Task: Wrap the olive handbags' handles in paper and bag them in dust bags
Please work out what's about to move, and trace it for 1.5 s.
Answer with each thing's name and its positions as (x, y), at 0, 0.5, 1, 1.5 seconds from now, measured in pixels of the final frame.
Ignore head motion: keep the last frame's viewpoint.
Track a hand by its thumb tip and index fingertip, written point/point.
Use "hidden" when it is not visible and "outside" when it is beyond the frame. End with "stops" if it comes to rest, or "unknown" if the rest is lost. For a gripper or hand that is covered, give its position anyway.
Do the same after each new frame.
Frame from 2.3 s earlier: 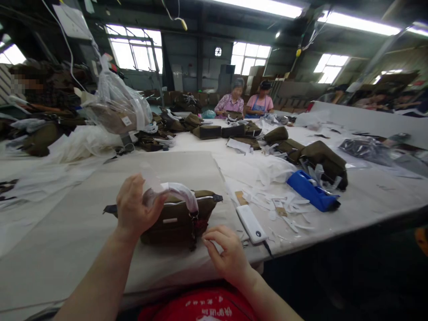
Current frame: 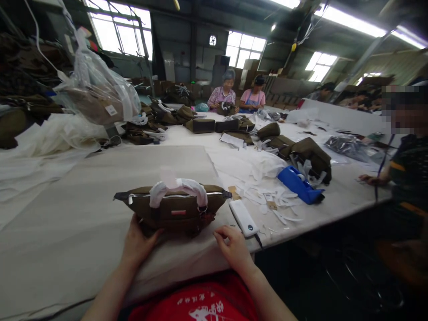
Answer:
left hand: (162, 227)/(142, 210) (180, 248)/(182, 234) (184, 245)/(186, 244) (186, 246)/(185, 243)
right hand: (217, 234)/(215, 238) (215, 227)/(217, 221) (252, 206)/(251, 206) (250, 208)/(248, 202)

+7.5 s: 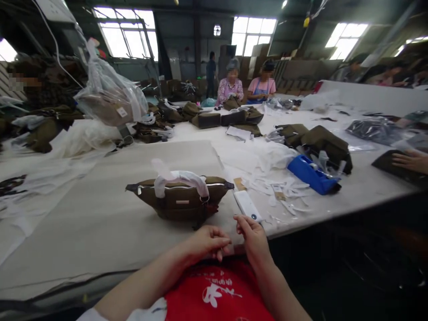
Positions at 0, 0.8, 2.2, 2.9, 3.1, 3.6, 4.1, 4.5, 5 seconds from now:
left hand: (232, 241)/(228, 245) (221, 242)/(218, 249) (210, 234)/(209, 241) (207, 239)/(209, 238) (192, 217)/(195, 206) (204, 211)/(205, 208) (200, 214)/(206, 213) stops
right hand: (238, 217)/(234, 219) (265, 202)/(261, 203) (276, 209)/(275, 210) (219, 218)/(217, 220) (224, 207)/(221, 208) (208, 213)/(206, 213) (214, 209)/(213, 212) (214, 208)/(214, 211) (210, 208)/(209, 212)

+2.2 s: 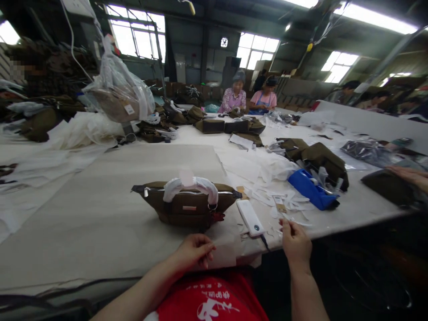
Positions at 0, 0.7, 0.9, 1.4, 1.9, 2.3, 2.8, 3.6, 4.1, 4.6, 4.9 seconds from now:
left hand: (217, 243)/(214, 250) (214, 248)/(215, 247) (200, 224)/(203, 213) (213, 218)/(212, 215) (208, 221)/(213, 221) (207, 220)/(213, 220) (207, 219)/(213, 219) (209, 215)/(211, 225) (202, 207)/(206, 208) (203, 209)/(205, 215) (208, 213)/(210, 218)
right hand: (282, 221)/(279, 221) (229, 227)/(225, 229) (233, 216)/(229, 216) (216, 221)/(213, 221) (223, 217)/(220, 220) (223, 216)/(221, 219) (219, 216)/(216, 220) (214, 217)/(211, 224) (214, 206)/(210, 212) (214, 208)/(214, 214) (214, 212)/(217, 212)

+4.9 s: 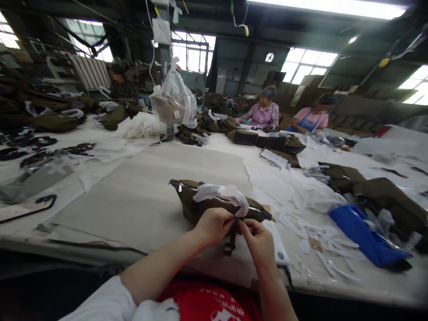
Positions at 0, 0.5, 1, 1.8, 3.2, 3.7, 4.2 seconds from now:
left hand: (233, 221)/(233, 227) (233, 222)/(235, 224) (234, 224)/(235, 221) (242, 210)/(239, 217) unknown
right hand: (240, 222)/(241, 223) (239, 220)/(236, 220) (247, 221)/(245, 221) (260, 223)/(253, 219) (254, 226)/(253, 225) (255, 224)/(252, 225) (254, 220)/(250, 222)

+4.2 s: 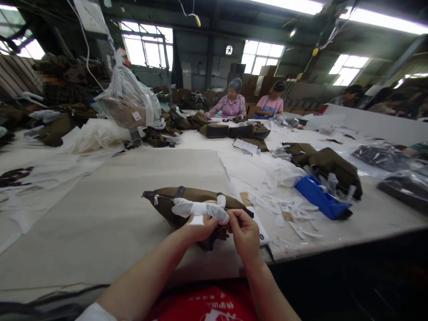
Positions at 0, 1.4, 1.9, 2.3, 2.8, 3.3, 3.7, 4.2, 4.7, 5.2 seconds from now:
olive handbag with paper-wrapped handles and charm: (195, 212) (195, 210) (195, 204) (198, 207) (194, 203) (192, 201) (189, 203) (191, 204) (194, 201) (189, 207)
white wrapping paper sheet: hidden hidden hidden (257, 174) (259, 175) (238, 239) (234, 237) (241, 256) (246, 246) (241, 253)
left hand: (220, 216)/(223, 216) (221, 235)/(221, 239) (213, 220)/(209, 224) (212, 226)/(209, 230) (212, 220)/(211, 224) (211, 216)/(211, 218) (211, 220)/(211, 221) (210, 223)/(210, 224) (213, 219)/(215, 220) (221, 230)/(220, 234)
right hand: (229, 214)/(226, 217) (223, 235)/(220, 244) (260, 187)/(261, 188) (259, 181)/(262, 182) (271, 200)/(269, 196) (252, 275)/(248, 269) (243, 241)/(257, 227) (257, 232)/(257, 237) (260, 264)/(252, 257) (237, 272)/(236, 273)

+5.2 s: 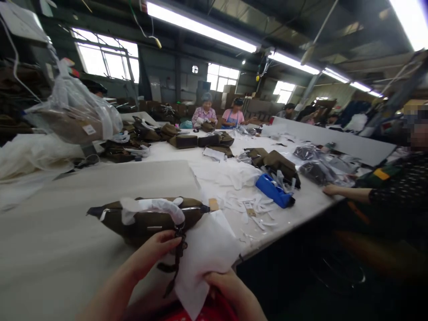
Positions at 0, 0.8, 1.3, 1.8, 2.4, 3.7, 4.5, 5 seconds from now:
olive handbag with paper-wrapped handles and charm: (150, 222) (159, 214) (161, 214) (157, 214) (158, 213) (155, 213) (157, 212) (158, 211)
white wrapping paper sheet: (204, 257) (209, 239) (209, 239) (209, 239) (209, 239) (209, 239) (209, 239) (226, 248)
blue tape dispenser: (274, 190) (276, 190) (273, 191) (264, 199) (243, 199) stops
black smartphone: hidden hidden hidden (271, 196) (256, 203) (260, 200) stops
left hand: (183, 239)/(185, 243) (186, 229)/(182, 234) (188, 226)/(188, 234) (187, 225)/(188, 232) (187, 224)/(187, 231) (189, 224)/(187, 232) (184, 220)/(185, 224) (182, 217)/(187, 220)
right hand: (205, 278)/(205, 279) (285, 196)/(295, 195) (278, 197)/(285, 197) (270, 207)/(278, 206) (248, 209)/(256, 206) (260, 210)/(266, 207) (224, 224)/(232, 208) (238, 235)/(232, 230)

